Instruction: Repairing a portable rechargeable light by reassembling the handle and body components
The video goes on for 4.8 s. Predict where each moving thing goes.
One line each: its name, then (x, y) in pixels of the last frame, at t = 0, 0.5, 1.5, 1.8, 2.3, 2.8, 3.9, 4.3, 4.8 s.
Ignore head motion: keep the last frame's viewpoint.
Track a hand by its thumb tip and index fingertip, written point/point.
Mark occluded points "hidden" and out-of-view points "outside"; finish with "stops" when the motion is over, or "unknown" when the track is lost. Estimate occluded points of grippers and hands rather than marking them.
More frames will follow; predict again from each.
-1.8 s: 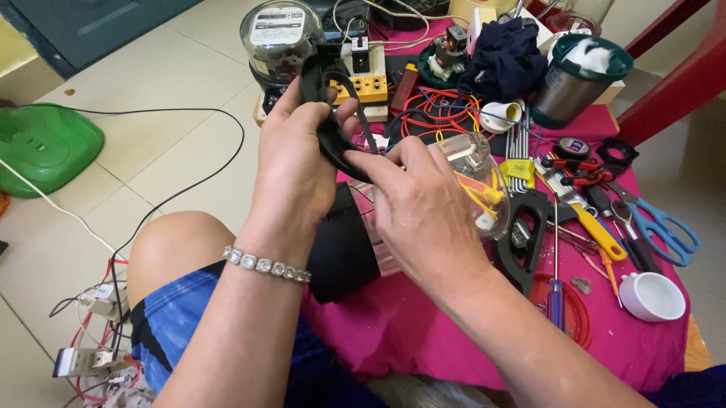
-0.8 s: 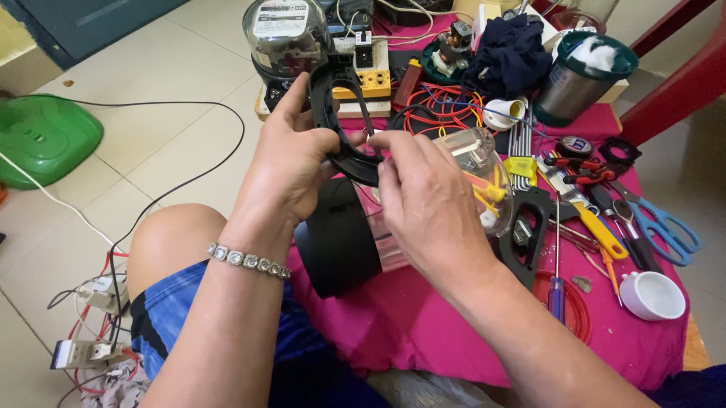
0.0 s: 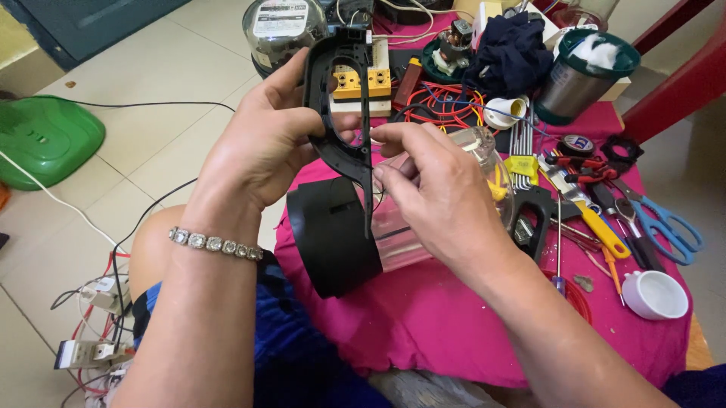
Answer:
black handle half with wires: (337, 111) (345, 71) (441, 113) (450, 116) (458, 122) (452, 127) (456, 136) (463, 134) (456, 132)
clear lantern body with black base: (388, 227) (388, 227) (413, 217) (416, 215) (422, 215) (420, 215) (431, 216) stops
left hand: (338, 127)/(337, 54) (314, 95)/(334, 8) (392, 130)/(449, 91) (405, 134)/(462, 93) (438, 135)/(485, 110) (423, 134)/(478, 111) (459, 161)/(457, 114) (459, 159)/(461, 114) (456, 153)/(457, 110)
right hand: (387, 172)/(379, 136) (446, 130)/(438, 106) (489, 167)/(492, 124) (489, 162)/(500, 125) (480, 170)/(497, 114) (473, 167)/(484, 113) (473, 162)/(480, 117) (477, 166)/(480, 116) (473, 159)/(477, 122)

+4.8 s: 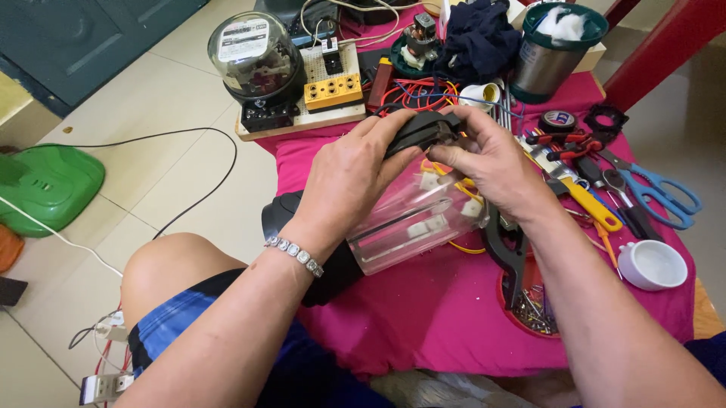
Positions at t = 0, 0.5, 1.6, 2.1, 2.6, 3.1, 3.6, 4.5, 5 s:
black handle half with wires: (413, 131) (406, 135) (378, 144) (376, 146) stops
left hand: (412, 153)/(407, 111) (410, 169)/(404, 109) (329, 204)/(315, 168) (284, 214)/(291, 207) (288, 213)/(293, 191) (296, 217)/(301, 208) (331, 228)/(316, 208) (302, 213)/(301, 210) (296, 223)/(302, 212)
right hand: (437, 155)/(437, 118) (442, 161)/(432, 118) (420, 157)/(405, 118) stops

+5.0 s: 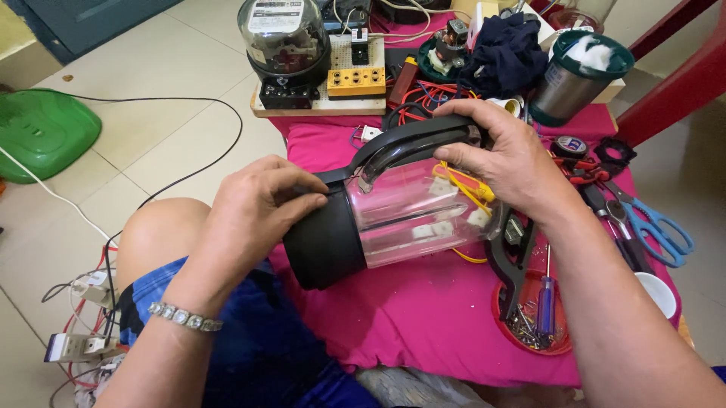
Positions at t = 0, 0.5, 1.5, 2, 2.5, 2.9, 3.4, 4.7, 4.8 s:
left hand: (315, 202)/(322, 193) (329, 200)/(318, 188) (340, 178)/(332, 173) (314, 173)/(304, 171) (304, 157)/(307, 167) (337, 168)/(331, 163) (329, 164)/(331, 175) (366, 193)/(356, 134) (360, 194)/(359, 139)

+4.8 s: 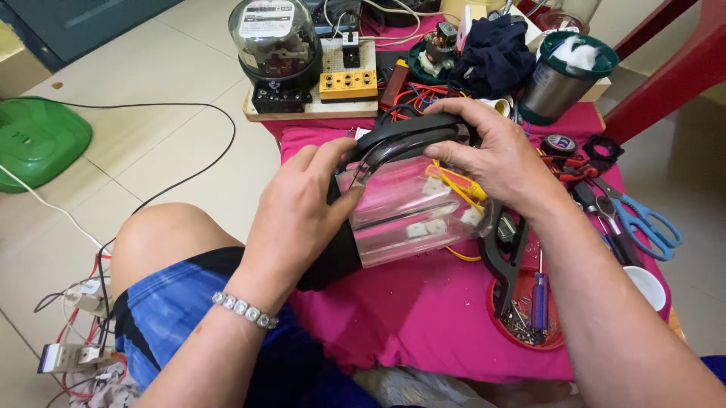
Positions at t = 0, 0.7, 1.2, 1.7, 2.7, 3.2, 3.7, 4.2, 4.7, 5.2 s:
left hand: (353, 194)/(350, 140) (343, 178)/(340, 176) (345, 170)/(333, 140) (363, 186)/(353, 156) (349, 174)/(350, 143) (346, 159)/(343, 147) (354, 156)/(353, 139) (350, 164)/(351, 142) (370, 185)/(355, 160) (371, 171)/(353, 152)
right hand: (433, 155)/(427, 115) (432, 155)/(429, 115) (432, 155)/(429, 115) (433, 156)/(427, 114) (432, 154)/(425, 111) (432, 155)/(427, 111) (432, 154)/(427, 111) (431, 154)/(426, 112) (434, 154)/(425, 113) (433, 161)/(451, 90)

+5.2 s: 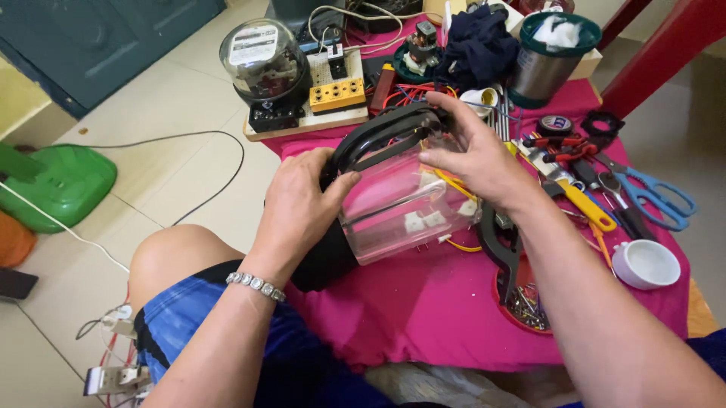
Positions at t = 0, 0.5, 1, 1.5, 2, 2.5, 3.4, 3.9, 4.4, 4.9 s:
black handle half with wires: (380, 133) (382, 133) (390, 129) (389, 133) (381, 148) (395, 144) (409, 137) stops
black handle half cover: (497, 243) (497, 243) (497, 243) (497, 243) (497, 243) (497, 243) (501, 240) (513, 196) (425, 191) (410, 201)
clear lantern body with black base: (379, 213) (379, 213) (380, 212) (381, 215) (380, 219) (378, 224) (389, 219) (386, 219) (375, 228) (366, 238)
left hand: (355, 179)/(338, 163) (356, 179)/(346, 136) (384, 154)/(370, 126) (383, 160)/(369, 128) (271, 134)/(287, 116) (398, 163)/(390, 127) (406, 159)/(398, 130) (393, 157)/(386, 132) (398, 165)/(395, 137) (398, 165)/(396, 135)
right hand: (415, 164)/(426, 95) (407, 135)/(408, 103) (408, 137)/(407, 110) (393, 155)/(391, 105) (403, 152)/(396, 124) (415, 153)/(405, 130) (488, 204)/(536, 190) (567, 140)/(547, 125) (470, 181)/(473, 148) (432, 197)/(438, 135)

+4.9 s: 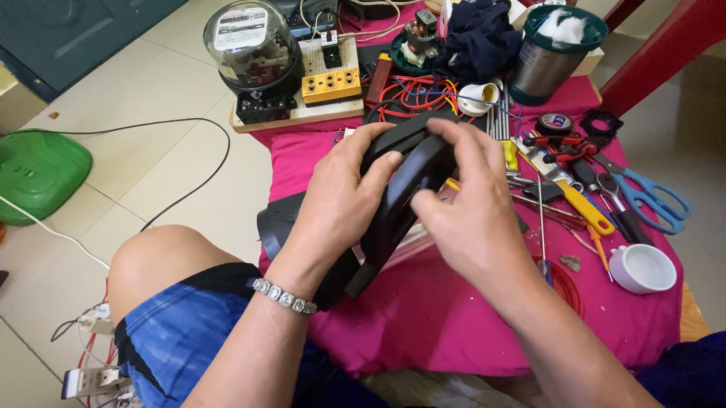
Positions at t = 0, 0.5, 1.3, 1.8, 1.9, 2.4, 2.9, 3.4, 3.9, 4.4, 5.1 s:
black handle half cover: (404, 202) (447, 193) (420, 183) (402, 171) (402, 170) (418, 156) (414, 155) (414, 157) (417, 152) stops
clear lantern body with black base: (358, 240) (374, 225) (382, 226) stops
left hand: (391, 162)/(388, 130) (392, 161)/(389, 128) (386, 158)/(401, 135) (376, 152)/(399, 132) (375, 141)/(397, 134) (411, 186)/(399, 139) (403, 189)/(396, 138) (403, 189)/(398, 139) (404, 186)/(399, 137) (403, 187)/(400, 137) (409, 201)/(404, 131)
right hand: (427, 197)/(433, 130) (490, 173)/(503, 144) (462, 162)/(470, 131) (449, 162)/(461, 130) (446, 158)/(460, 129) (441, 156)/(465, 131) (437, 169)/(442, 106) (470, 78)/(427, 131) (495, 72)/(435, 111) (470, 68)/(443, 123) (450, 176)/(435, 137)

